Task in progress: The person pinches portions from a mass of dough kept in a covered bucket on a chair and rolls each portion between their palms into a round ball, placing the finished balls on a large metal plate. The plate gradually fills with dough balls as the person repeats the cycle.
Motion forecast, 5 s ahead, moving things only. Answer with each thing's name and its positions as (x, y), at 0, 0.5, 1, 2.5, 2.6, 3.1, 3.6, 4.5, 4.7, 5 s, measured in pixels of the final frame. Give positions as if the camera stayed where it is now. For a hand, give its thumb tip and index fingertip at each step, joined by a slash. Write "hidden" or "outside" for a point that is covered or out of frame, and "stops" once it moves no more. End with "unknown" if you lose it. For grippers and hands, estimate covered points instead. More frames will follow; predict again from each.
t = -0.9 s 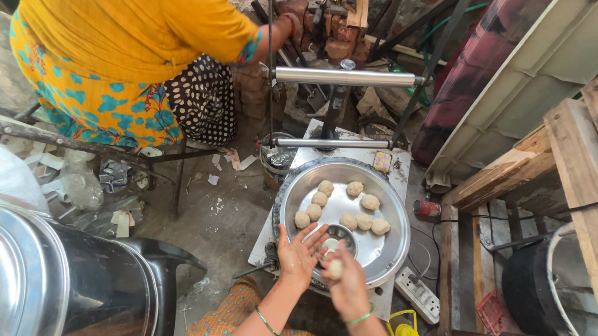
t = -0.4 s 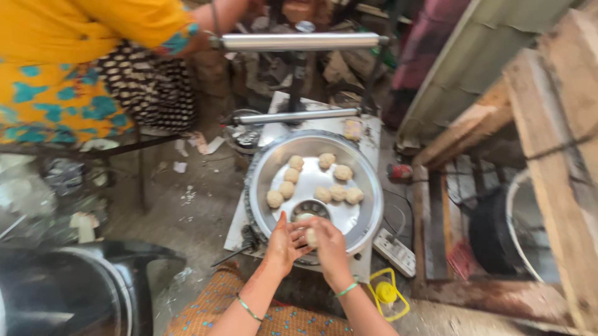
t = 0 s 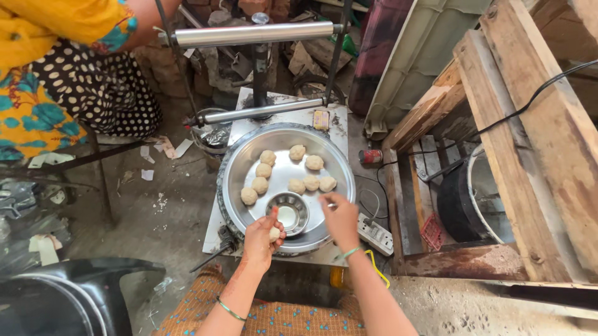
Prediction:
small dough ball: (274, 233) (281, 225) (282, 224) (281, 220) (278, 218) hidden hidden (291, 163) stops
left hand: (274, 210)/(276, 225) (272, 202)/(280, 220) (274, 201)/(280, 217) (265, 200)/(283, 209) (264, 200)/(280, 205) (270, 200)/(288, 195) (225, 205)/(267, 198) (232, 200)/(261, 198) (226, 208)/(255, 205) (239, 226)/(258, 229)
right hand: (322, 201)/(322, 197) (324, 188)/(329, 180) (336, 186)/(338, 183) (310, 194)/(307, 186) (283, 218)/(281, 209) (275, 214)/(273, 196) (266, 230)/(262, 222) (356, 193)/(346, 188) (389, 286)/(385, 282) outside

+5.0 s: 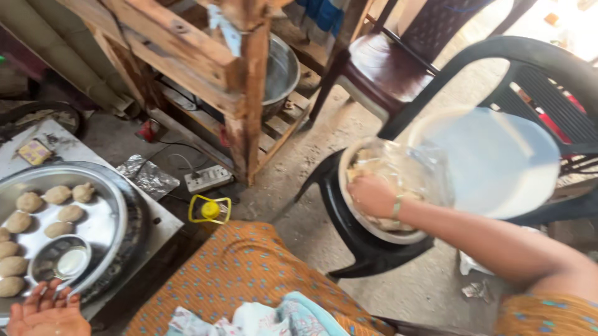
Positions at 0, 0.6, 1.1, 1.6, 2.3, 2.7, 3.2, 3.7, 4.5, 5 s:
large lump of dough: hidden hidden hidden (357, 180) (372, 176) (333, 140) (94, 234) (55, 269) (37, 257) (49, 244)
left hand: (6, 305)/(42, 284) (238, 198)/(248, 200) (353, 194)/(346, 194) (361, 201)/(350, 198) (358, 200)/(347, 201) (344, 196)/(339, 192) (69, 235)/(95, 215) (41, 273)/(29, 259) (31, 249)/(18, 248) (13, 236)/(25, 233)
right hand: (353, 204)/(355, 199) (364, 211)/(351, 168) (362, 201)/(355, 171) (358, 186)/(354, 171) (386, 162)/(379, 159) (335, 138)/(328, 126) (87, 272)/(99, 247) (39, 234)/(32, 249) (33, 241)/(40, 240) (36, 213)/(44, 221)

